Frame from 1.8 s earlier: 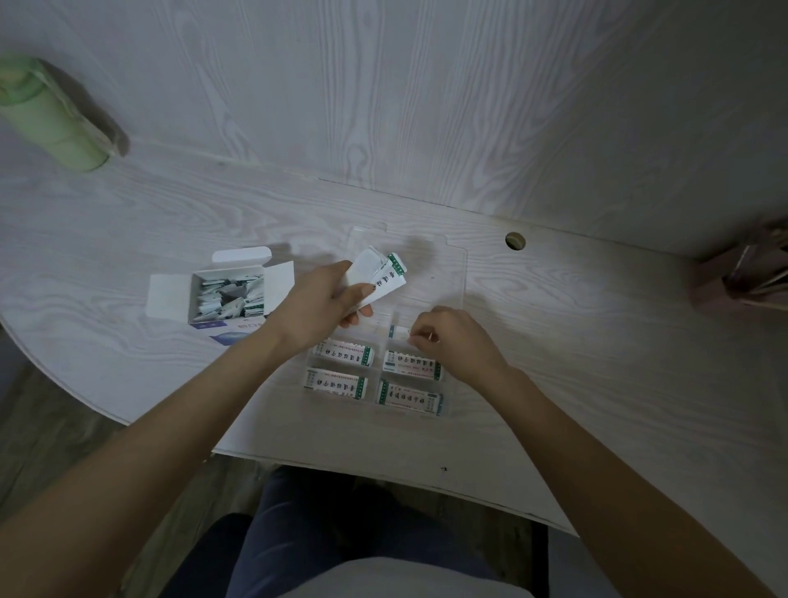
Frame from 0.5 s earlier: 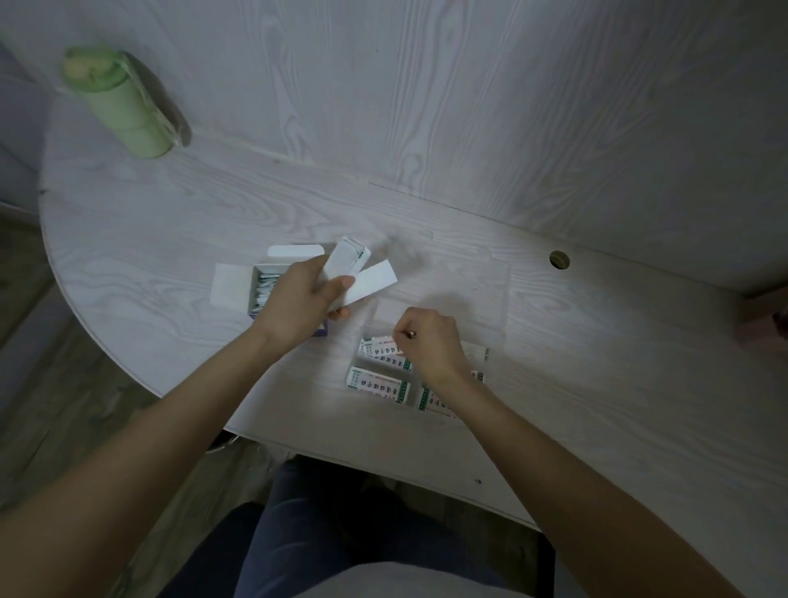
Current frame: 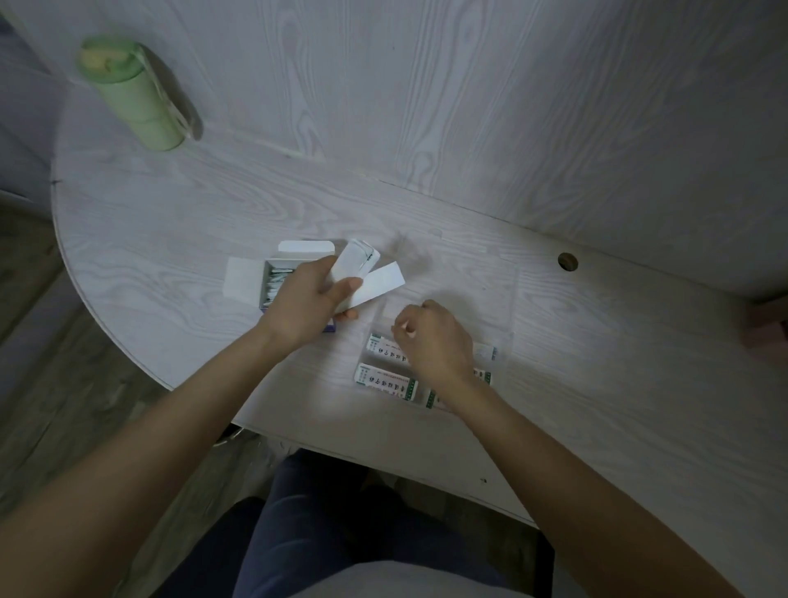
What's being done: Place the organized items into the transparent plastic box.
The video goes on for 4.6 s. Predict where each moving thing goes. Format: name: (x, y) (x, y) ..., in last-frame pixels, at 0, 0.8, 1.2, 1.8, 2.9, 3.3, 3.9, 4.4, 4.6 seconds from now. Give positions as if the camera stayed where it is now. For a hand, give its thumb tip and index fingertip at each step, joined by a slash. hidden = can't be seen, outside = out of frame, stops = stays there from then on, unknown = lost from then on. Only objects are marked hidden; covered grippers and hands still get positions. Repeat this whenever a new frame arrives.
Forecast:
bunch of wrapped bandages: (352, 263) (419, 262) (434, 272) (431, 281) (418, 279) (408, 276) (374, 264) (360, 265) (356, 268)
white wrapped bandage: (374, 285) (480, 324) (473, 341) (470, 343) (483, 347) stops
green-edged wrapped bandage: hidden hidden hidden hidden (453, 305) (453, 293) (435, 290) (398, 340) (393, 350)
green-edged wrapped bandage: hidden hidden hidden hidden hidden (428, 317) (395, 300) (381, 299) (378, 302)
left hand: (358, 272)/(361, 273) (415, 267)/(422, 260) (429, 280)/(436, 273) (433, 291)/(436, 286) (420, 303)/(423, 289) (406, 297)/(409, 285) (367, 279)/(359, 284) (355, 280)/(340, 285) (352, 282)/(337, 287)
right hand: (398, 320)/(396, 321) (492, 317)/(491, 316) (489, 332)/(482, 338) (476, 328)/(480, 335) (466, 297)/(467, 300) (470, 286)/(471, 287) (446, 305)/(449, 293) (409, 335)/(405, 328) (407, 336)/(402, 340)

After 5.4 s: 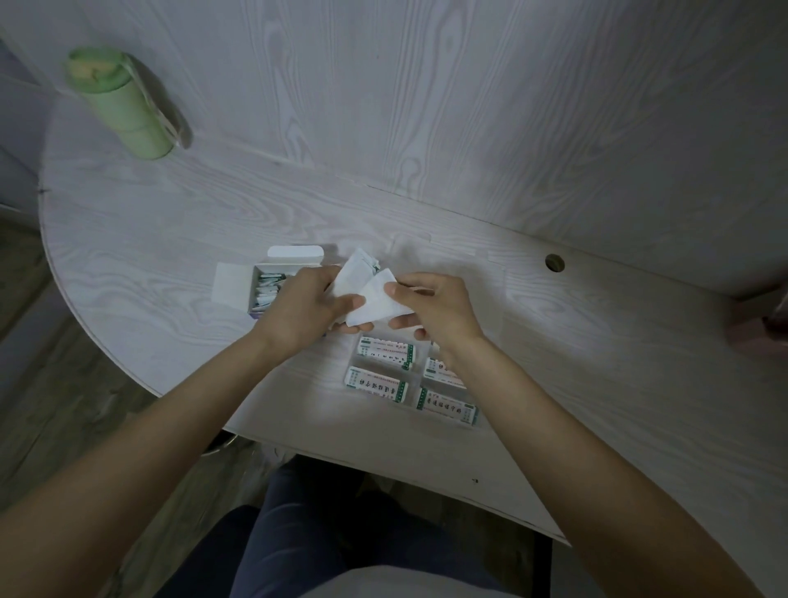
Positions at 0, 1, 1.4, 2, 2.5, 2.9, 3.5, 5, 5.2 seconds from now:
bunch of wrapped bandages: (357, 276) (343, 268) (344, 274) (352, 271) (355, 272) (374, 304) (370, 291) (350, 288) (349, 288)
green-edged wrapped bandage: (379, 305) (394, 336) (383, 349) (383, 350) (387, 352) (387, 352) (387, 352) hidden hidden
green-edged wrapped bandage: hidden hidden hidden hidden hidden hidden (382, 314) (382, 350) (380, 350)
left hand: (362, 297)/(367, 292) (345, 290)/(355, 287) (344, 296)/(354, 292) (351, 292)/(361, 286) (362, 296)/(368, 289) (380, 290)/(393, 319) (375, 298)/(375, 283) (353, 294)/(357, 294) (351, 294)/(355, 295)
right hand: (388, 287)/(388, 283) (402, 338)/(400, 323) (403, 341)/(396, 340) (404, 344)/(398, 347) (386, 311)/(379, 308) (390, 299)/(388, 284) (392, 303)/(391, 293) (402, 346)/(398, 341) (402, 348)/(396, 340)

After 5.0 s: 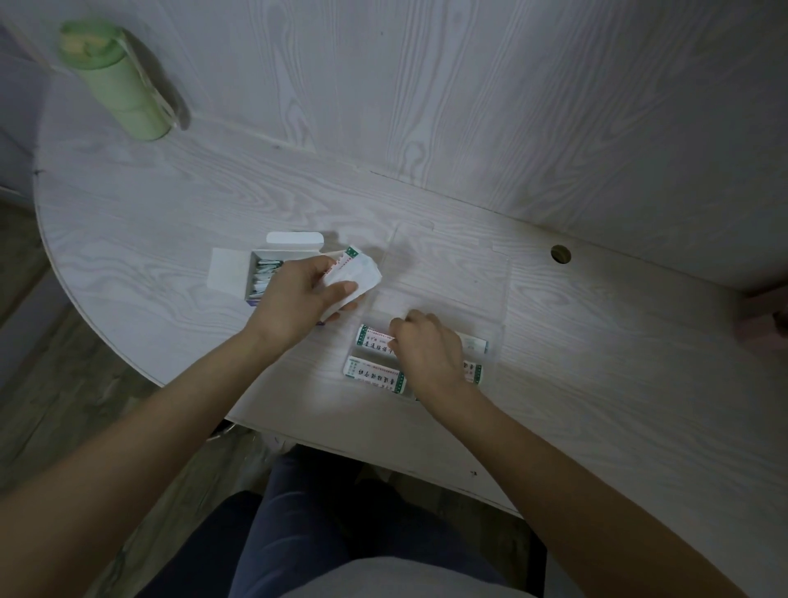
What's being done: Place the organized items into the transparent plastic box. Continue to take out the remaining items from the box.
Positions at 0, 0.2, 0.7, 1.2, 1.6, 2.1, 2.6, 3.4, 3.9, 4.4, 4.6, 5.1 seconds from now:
green-edged wrapped bandage: hidden hidden hidden hidden (366, 298) (380, 287) (387, 313) (379, 341) (377, 341) (385, 346) stops
green-edged wrapped bandage: hidden hidden hidden hidden hidden hidden hidden hidden hidden (371, 289) (386, 302) (384, 337)
left hand: (352, 282)/(357, 282) (350, 283)/(355, 284) (352, 281)/(356, 277) (357, 292)/(360, 280) (357, 275)/(367, 280) (352, 272)/(360, 275) (339, 265)/(346, 272) (337, 268)/(343, 274) (342, 268)/(349, 279) (359, 277)/(369, 285) (355, 270)/(365, 282) (351, 268)/(363, 277)
right hand: (402, 337)/(398, 332) (402, 338)/(396, 330) (394, 337)/(384, 331) (386, 277)/(375, 291) (379, 289)/(380, 278) (396, 279)/(393, 276) (396, 318)/(393, 301) (389, 326)/(391, 325) (378, 318)/(381, 330) (393, 283)/(389, 280) (401, 298)/(398, 294) (401, 329)/(396, 329)

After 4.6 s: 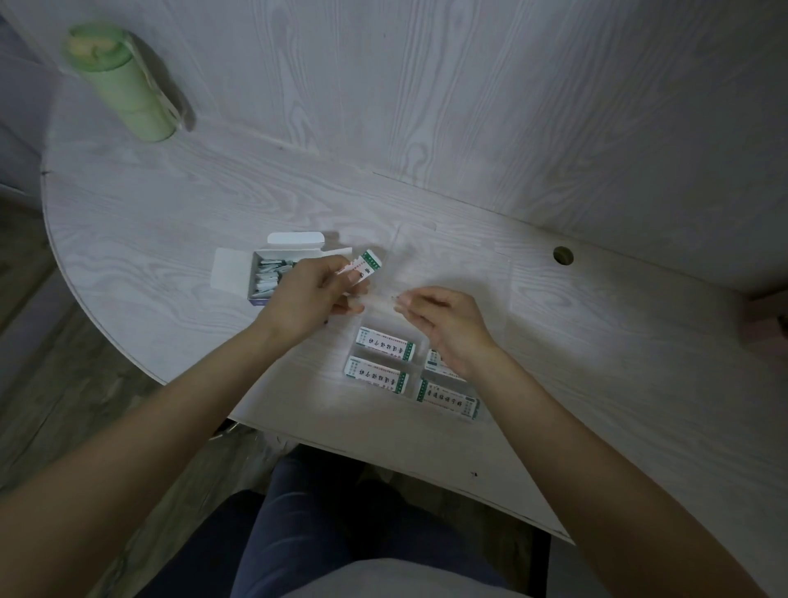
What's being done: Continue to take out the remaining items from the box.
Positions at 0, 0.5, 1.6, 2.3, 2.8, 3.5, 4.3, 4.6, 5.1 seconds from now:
bunch of wrapped bandages: (358, 269) (357, 267) (392, 336) (385, 345) stops
green-edged wrapped bandage: (387, 302) (385, 337) (387, 349) hidden hidden hidden hidden hidden hidden
small bunch of green-edged bandages: hidden hidden hidden hidden hidden hidden (306, 279) (299, 270) (306, 235)
left hand: (356, 271)/(366, 282) (352, 268)/(364, 277) (367, 317)/(377, 321) (361, 326)/(363, 317) (379, 327)/(374, 311) (281, 310)/(275, 248) (274, 296)/(275, 251) (273, 296)/(274, 250) (306, 210)/(316, 221)
right hand: (402, 298)/(399, 294) (402, 329)/(397, 329) (409, 327)/(405, 325) (405, 336)/(410, 332) (401, 332)/(409, 331) (323, 266)/(314, 256) (323, 262)/(314, 267) (318, 249)/(306, 253) (329, 207)/(319, 203)

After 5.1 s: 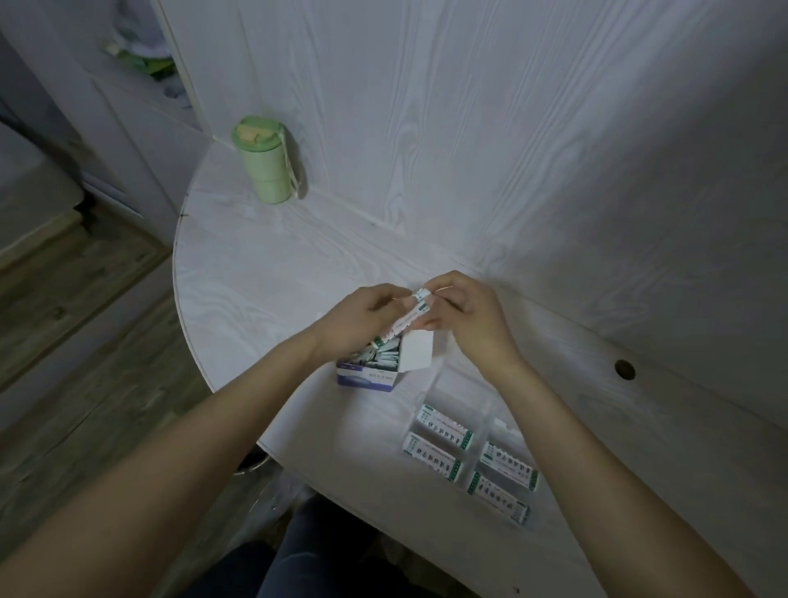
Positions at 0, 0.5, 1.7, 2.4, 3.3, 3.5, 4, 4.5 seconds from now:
small bunch of green-edged bandages: (404, 319) (462, 318) (421, 369) (415, 377) (412, 375) (412, 370) (438, 413) (449, 430)
green-edged wrapped bandage: hidden hidden (463, 434) (440, 434) (447, 429) (440, 429) (432, 467) (432, 467)
left hand: (411, 300)/(413, 307) (470, 321)/(479, 321) (432, 395)/(433, 371) (424, 405)/(426, 383) (422, 396)/(426, 380) (421, 393)/(425, 372) (449, 441)/(457, 427) (460, 446)/(468, 437)
right hand: (428, 299)/(423, 296) (477, 326)/(482, 313) (478, 425)/(479, 423) (450, 414)/(452, 407) (455, 424)/(458, 413) (450, 421)/(454, 414) (454, 424)/(451, 419) (463, 441)/(487, 425)

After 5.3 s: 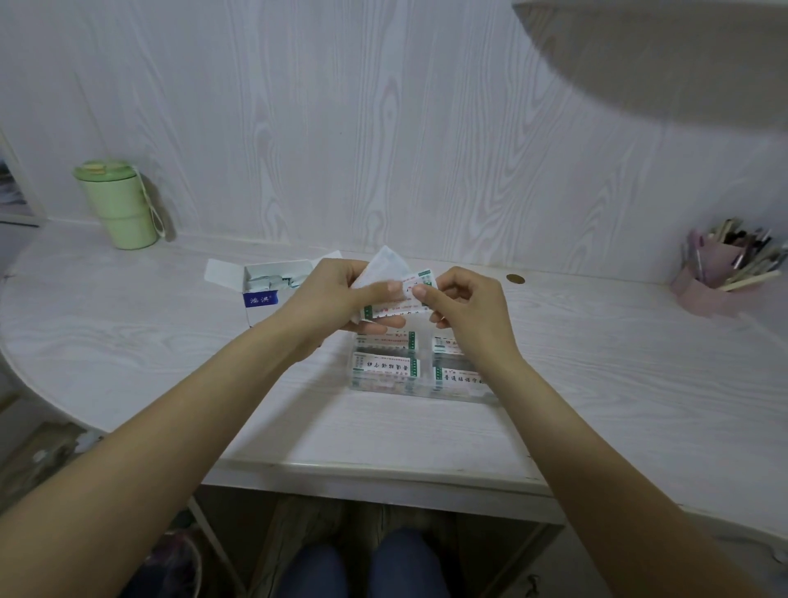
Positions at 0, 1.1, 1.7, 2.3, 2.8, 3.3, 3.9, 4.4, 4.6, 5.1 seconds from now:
small bunch of green-edged bandages: (382, 273) (422, 307) (424, 311) (468, 327) (477, 342) (473, 360) (465, 373) stops
green-edged wrapped bandage: (400, 302) (485, 354) (458, 382) (475, 379) (475, 379) (475, 379) hidden hidden hidden hidden
left hand: (399, 283)/(405, 284) (430, 325)/(430, 322) (437, 326)/(437, 325) (470, 308)/(467, 355) (460, 343)/(469, 339) (455, 359)/(455, 350) (442, 363)/(444, 355) (443, 364)/(440, 355) (443, 365)/(435, 357) (443, 358)/(435, 357)
right hand: (413, 287)/(428, 300) (494, 344)/(488, 340) (463, 366)/(469, 363) (480, 322)/(485, 325) (496, 343)/(498, 328) (491, 365)/(492, 362) (485, 373)/(487, 372) (483, 375)/(488, 375) (481, 375)/(493, 378) (480, 373)/(504, 381)

